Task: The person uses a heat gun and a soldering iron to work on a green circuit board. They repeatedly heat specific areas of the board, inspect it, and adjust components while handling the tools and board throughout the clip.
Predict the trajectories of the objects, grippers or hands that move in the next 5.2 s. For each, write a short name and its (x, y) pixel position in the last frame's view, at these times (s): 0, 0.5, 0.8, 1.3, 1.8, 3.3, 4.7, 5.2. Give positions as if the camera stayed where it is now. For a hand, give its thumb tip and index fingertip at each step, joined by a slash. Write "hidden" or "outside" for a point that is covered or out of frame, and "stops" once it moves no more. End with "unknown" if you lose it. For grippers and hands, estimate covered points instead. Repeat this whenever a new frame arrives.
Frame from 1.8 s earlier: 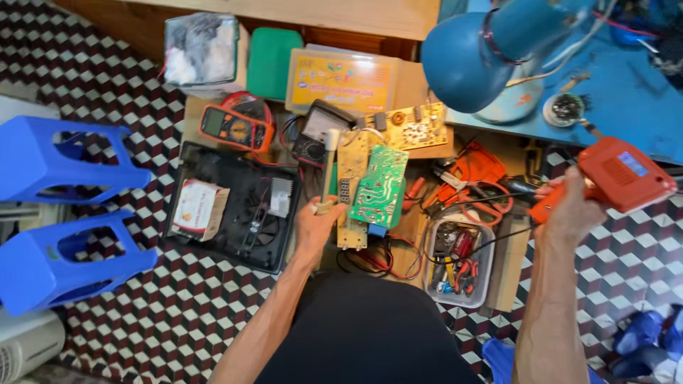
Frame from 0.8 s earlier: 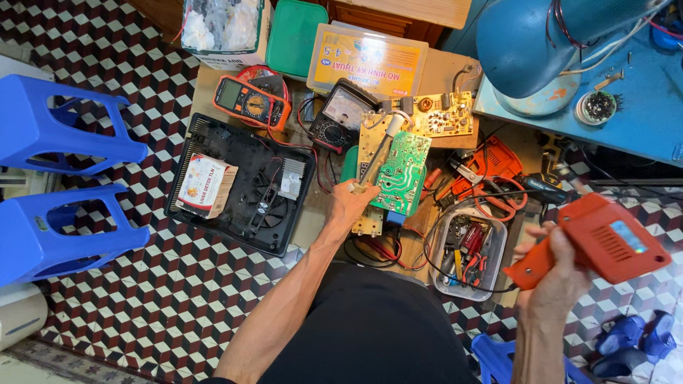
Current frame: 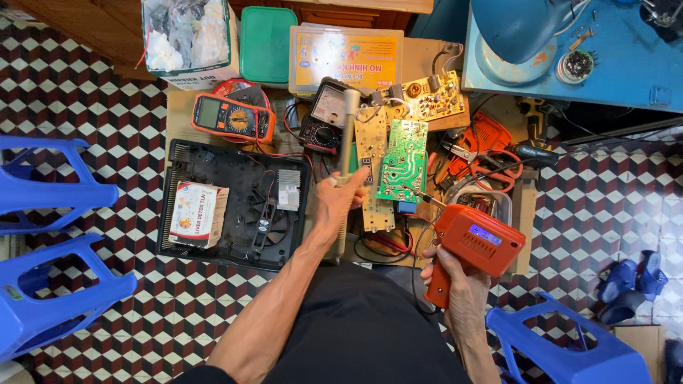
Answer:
orange soldering gun: (472, 243) (461, 238) (460, 237) (462, 236) (460, 235) (452, 234) stops
beige desoldering pump: (346, 165) (304, 146) (310, 152) (319, 149) (318, 145) (300, 147) stops
left hand: (363, 172)/(354, 177) (325, 151)/(324, 140) (342, 160)/(335, 143) (346, 161)/(339, 141) (344, 157)/(329, 135) (308, 124)/(308, 132) (312, 126)/(312, 137) (313, 126)/(313, 138)
right hand: (444, 250)/(442, 240) (438, 247)/(431, 240) (436, 245)/(431, 239) (437, 245)/(432, 239) (437, 243)/(431, 236) (428, 241)/(423, 240) stops

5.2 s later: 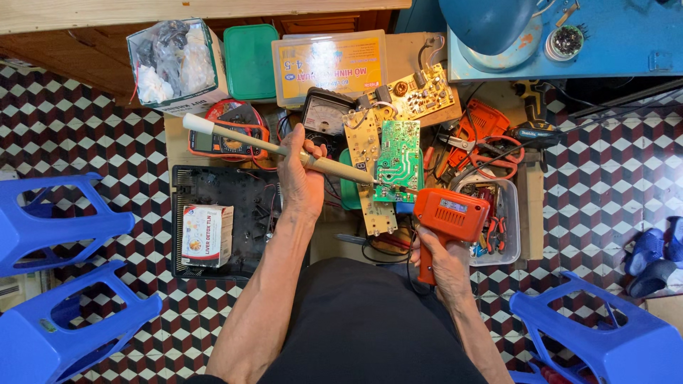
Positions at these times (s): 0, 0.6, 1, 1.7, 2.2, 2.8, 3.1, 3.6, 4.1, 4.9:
orange soldering gun: (447, 219) (448, 219) (447, 219) (448, 218) (475, 222) (638, 112) (634, 116) (637, 119) (479, 207) (434, 223)
beige desoldering pump: (287, 154) (285, 152) (284, 153) (286, 154) (291, 159) (334, 136) (348, 129) (320, 139) (250, 169) (263, 165)
left hand: (296, 130)/(298, 142) (292, 131)/(295, 138) (292, 131)/(294, 137) (293, 132)/(295, 138) (299, 131)/(300, 141) (336, 111)/(343, 119) (351, 103)/(359, 115) (322, 106)/(329, 117) (247, 144)/(256, 152) (265, 142)/(272, 149)
right hand: (423, 231)/(420, 227) (425, 233)/(422, 229) (424, 230)/(420, 227) (425, 231)/(421, 226) (453, 233)/(446, 226) (606, 107)/(590, 113) (600, 107)/(585, 116) (604, 113)/(593, 113) (452, 218)/(449, 207) (410, 234)/(407, 233)

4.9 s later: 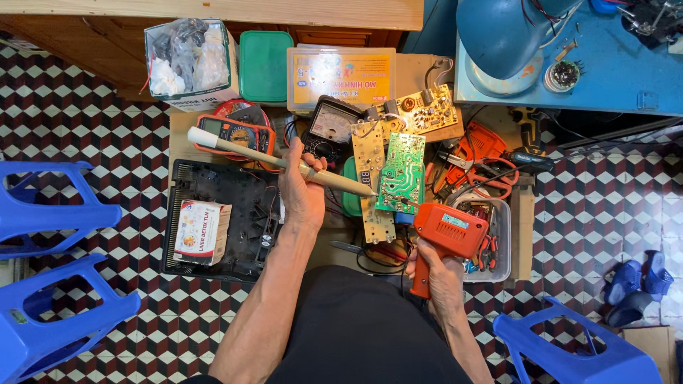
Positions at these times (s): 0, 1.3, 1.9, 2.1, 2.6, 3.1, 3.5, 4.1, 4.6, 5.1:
left hand: (293, 143)/(297, 151) (305, 141)/(306, 158) stops

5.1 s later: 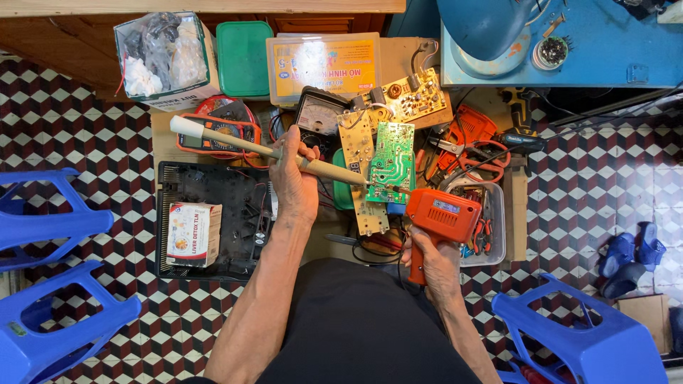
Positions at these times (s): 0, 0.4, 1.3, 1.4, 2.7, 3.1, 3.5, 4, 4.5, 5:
orange soldering gun: (439, 219) (440, 218) (443, 218) (443, 218) (440, 218) (440, 218) (440, 219) (439, 220) (511, 258) (485, 239)
beige desoldering pump: (275, 154) (275, 154) (276, 154) (277, 154) (279, 153) (284, 153) (301, 158) (311, 162) (243, 156) (261, 193)
left hand: (291, 133)/(295, 148) (291, 133)/(294, 143) (292, 133)/(294, 147) (292, 133)/(295, 147) (295, 132)/(298, 147) (301, 133)/(304, 143) (339, 143)/(330, 149) (351, 147)/(339, 158) (271, 135)/(270, 142) (281, 183)/(262, 168)
right hand: (416, 230)/(412, 228) (416, 230)/(412, 226) (420, 229)/(415, 229) (419, 228)/(415, 227) (418, 230)/(413, 229) (417, 230)/(413, 229) (417, 230)/(412, 228) (416, 230)/(412, 227) (495, 251)/(479, 251) (496, 226)/(473, 228)

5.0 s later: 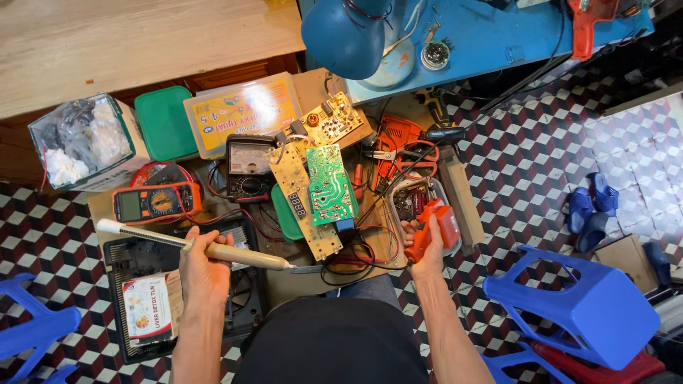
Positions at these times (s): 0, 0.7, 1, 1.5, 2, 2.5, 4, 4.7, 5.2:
orange soldering gun: (435, 229) (417, 222) (423, 218) (411, 222) stops
beige desoldering pump: (197, 247) (204, 235) (167, 219) (331, 251) (380, 237) (370, 271) (363, 282) (363, 255) (368, 265)
left hand: (213, 233)/(196, 223) (215, 231)/(199, 225) (169, 210)/(177, 206) (329, 255)/(346, 234) (303, 154)/(325, 146) (311, 193)/(326, 191) (299, 223)/(316, 220) (286, 207)/(312, 187) (317, 212)/(321, 193)
right hand: (434, 216)/(416, 223) (414, 237)/(413, 251) (426, 231)/(424, 230) (388, 266)/(379, 245) (406, 298)/(408, 272) (371, 297)/(390, 259) (364, 288)/(372, 282) (391, 286)/(391, 277) (395, 296)/(393, 291)

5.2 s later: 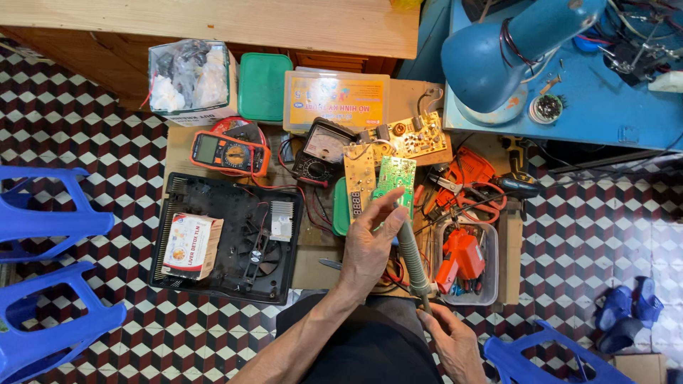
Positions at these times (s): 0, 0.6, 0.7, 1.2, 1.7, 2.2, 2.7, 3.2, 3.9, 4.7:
beige desoldering pump: (417, 279) (448, 291) (467, 288) (494, 271) (482, 211) (473, 203) (496, 238) (501, 266) (453, 261) (442, 276)
left hand: (402, 214)/(406, 197) (443, 224)/(439, 208) (458, 234)/(454, 218) (463, 232)/(462, 226) (425, 168)/(423, 170) (412, 145)/(421, 150) (487, 129)/(488, 142) (549, 97)/(545, 101) (349, 198)/(347, 192) (357, 197)/(353, 188)
right hand: (424, 317)/(422, 312) (446, 315)/(459, 287) (445, 305)/(461, 279) (475, 275)/(484, 262) (472, 221)/(475, 208) (461, 207)/(467, 192) (483, 234)/(491, 233) (489, 262)/(494, 265) (440, 258)/(443, 258) (427, 274)/(432, 273)

